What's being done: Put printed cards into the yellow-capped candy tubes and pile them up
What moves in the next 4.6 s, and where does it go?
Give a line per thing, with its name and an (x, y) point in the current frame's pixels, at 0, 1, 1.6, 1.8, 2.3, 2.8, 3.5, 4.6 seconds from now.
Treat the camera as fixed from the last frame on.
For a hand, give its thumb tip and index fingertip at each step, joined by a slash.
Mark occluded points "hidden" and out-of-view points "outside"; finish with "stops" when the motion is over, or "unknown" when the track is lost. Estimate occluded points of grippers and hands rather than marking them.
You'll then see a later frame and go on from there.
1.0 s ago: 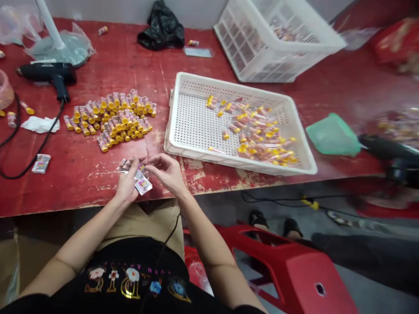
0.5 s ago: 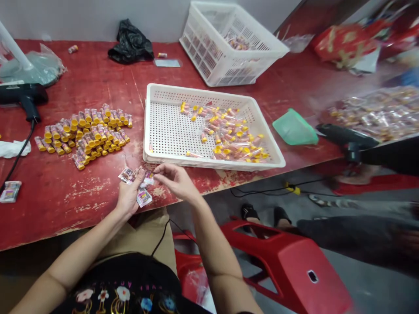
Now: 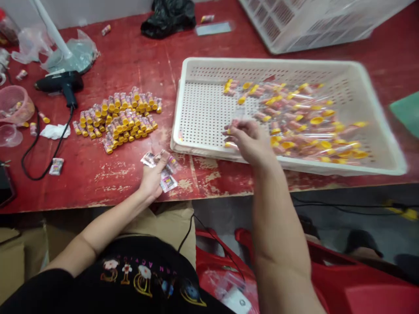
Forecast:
bunch of printed cards: (164, 174) (166, 201) (147, 190) (137, 187) (118, 179) (153, 180) (176, 181) (172, 200)
yellow-capped candy tube: hidden (187, 195) (162, 179) (149, 172) (131, 130) hidden hidden hidden
yellow-capped candy tube: hidden hidden hidden hidden hidden hidden (210, 173) (193, 212)
left hand: (173, 153)/(163, 159) (188, 192)/(179, 179) (162, 183)/(161, 174) (144, 171)/(147, 168) (108, 160)/(119, 158) (161, 162)/(157, 165) (188, 163)/(179, 164) (181, 173)/(174, 182)

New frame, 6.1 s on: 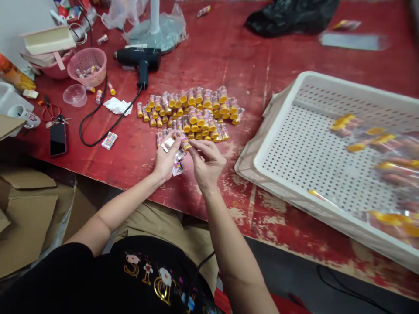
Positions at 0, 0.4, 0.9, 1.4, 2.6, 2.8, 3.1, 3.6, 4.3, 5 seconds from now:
bunch of printed cards: (175, 160) (167, 160) (166, 171) (247, 184) (252, 232) (253, 232) (248, 230) (171, 190) (190, 184) (240, 173)
yellow-capped candy tube: (183, 141) (174, 138) (169, 137) hidden hidden hidden hidden hidden hidden hidden
yellow-capped candy tube: hidden hidden hidden (374, 159) (302, 244) (299, 244) (286, 233) (181, 152) hidden hidden
left hand: (184, 135)/(178, 129) (166, 138)/(167, 134) (164, 146)/(172, 147) (278, 167)/(246, 171) (312, 223)/(273, 210) (322, 242)/(287, 210) (306, 241)/(282, 206) (175, 163)/(180, 168) (208, 164)/(197, 165) (258, 150)/(243, 160)
right hand: (190, 147)/(189, 141) (181, 144)/(180, 138) (175, 154)/(176, 152) (348, 164)/(342, 158) (301, 260)/(329, 242) (298, 263)/(328, 254) (288, 247)/(311, 250) (192, 160)/(187, 156) (206, 172)/(207, 180) (377, 125)/(376, 128)

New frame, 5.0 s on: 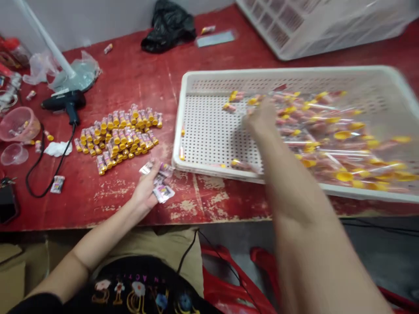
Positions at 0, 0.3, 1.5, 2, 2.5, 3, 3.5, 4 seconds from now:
bunch of printed cards: (160, 182) (163, 197) (113, 214) (109, 202) (140, 210) (152, 225) (159, 234) (144, 242)
yellow-capped candy tube: (252, 109) (202, 200) (117, 193) hidden hidden hidden hidden hidden
yellow-capped candy tube: (230, 107) (230, 107) (230, 107) (202, 142) (174, 183) (214, 195) (207, 207) (172, 204)
left hand: (164, 159)/(159, 170) (166, 167)/(162, 179) (107, 189)/(117, 191) (102, 181)/(107, 183) (140, 187)/(141, 189) (150, 191)/(151, 202) (163, 203)/(161, 210) (154, 225)/(155, 216)
right hand: (242, 107)/(244, 108) (211, 210)/(209, 194) (124, 194)/(121, 189) (173, 150)/(173, 147) (148, 200)/(155, 193) (192, 228)/(183, 209) (188, 237)/(207, 224) (166, 239)/(164, 230)

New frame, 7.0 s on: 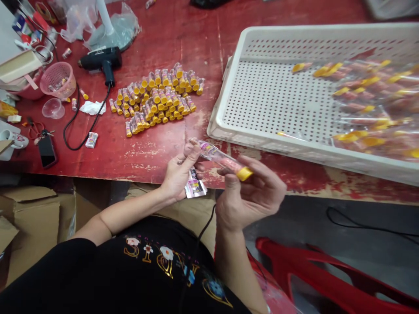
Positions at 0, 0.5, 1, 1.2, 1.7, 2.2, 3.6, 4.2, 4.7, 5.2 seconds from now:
bunch of printed cards: (194, 181) (180, 183) (156, 169) (146, 160) (162, 175) (186, 158) (176, 183) (150, 165) (158, 166) (172, 160)
yellow-capped candy tube: (228, 163) (193, 151) (157, 140) (147, 127) hidden hidden hidden hidden hidden hidden
yellow-capped candy tube: hidden hidden hidden hidden hidden (212, 145) (197, 153) (148, 122) hidden hidden
left hand: (203, 144)/(198, 158) (193, 151)/(185, 136) (157, 139)/(153, 133) (141, 135)/(143, 134) (161, 162)/(163, 157) (190, 136)/(186, 143) (197, 159)/(193, 149) (149, 145)/(151, 148) (157, 147)/(159, 150) (177, 133)/(175, 143)
right hand: (228, 176)/(252, 167) (203, 164)/(205, 155) (166, 147)/(162, 141) (154, 131)/(152, 128) (285, 93)/(287, 97) (213, 140)/(217, 136) (200, 165)/(204, 155) (157, 126)/(155, 123) unknown

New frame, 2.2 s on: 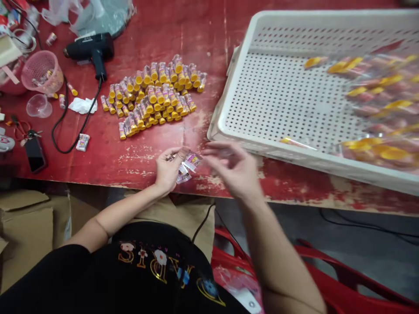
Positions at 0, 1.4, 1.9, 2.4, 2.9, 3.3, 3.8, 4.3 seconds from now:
bunch of printed cards: (184, 169) (172, 202) (145, 173) (155, 173) (168, 171) (175, 184) (175, 181) (173, 179)
yellow-capped candy tube: (213, 154) (196, 171) (143, 126) hidden hidden hidden hidden hidden
yellow-capped candy tube: hidden hidden hidden hidden hidden (202, 169) (216, 180) (206, 176)
left hand: (189, 145)/(184, 151) (196, 181)/(193, 163) (144, 151)/(147, 154) (153, 152)/(155, 156) (174, 142)/(172, 151) (183, 158)/(179, 162) (177, 153)/(174, 163) (170, 151)/(169, 165)
right hand: (215, 150)/(219, 144) (200, 183)/(205, 175) (153, 130)/(151, 127) unknown

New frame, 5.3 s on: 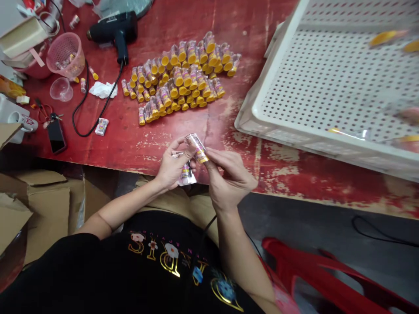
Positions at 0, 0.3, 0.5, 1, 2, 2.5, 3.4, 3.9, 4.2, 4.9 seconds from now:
bunch of printed cards: (186, 172) (180, 165) (174, 158) (162, 159) (251, 136) (248, 142) (300, 165) (335, 185) (354, 190) (263, 164)
yellow-capped candy tube: (198, 149) (188, 142) (180, 133) (175, 87) hidden hidden hidden hidden hidden hidden
yellow-capped candy tube: hidden hidden hidden hidden hidden outside (352, 194) outside outside (318, 161)
left hand: (201, 143)/(193, 137) (190, 135)/(185, 131) (174, 125)/(174, 127) (162, 142)/(161, 139) (284, 120)/(251, 121) (272, 123)/(248, 133) (376, 161)/(343, 141) outside/(395, 145) outside (324, 155)/(292, 120)
right hand: (204, 159)/(204, 153) (195, 152)/(195, 145) (186, 138)/(186, 131) (174, 101)/(177, 95) outside (409, 142)/outside (342, 227)/(372, 223) (397, 236)/outside outside (312, 173)/(328, 165)

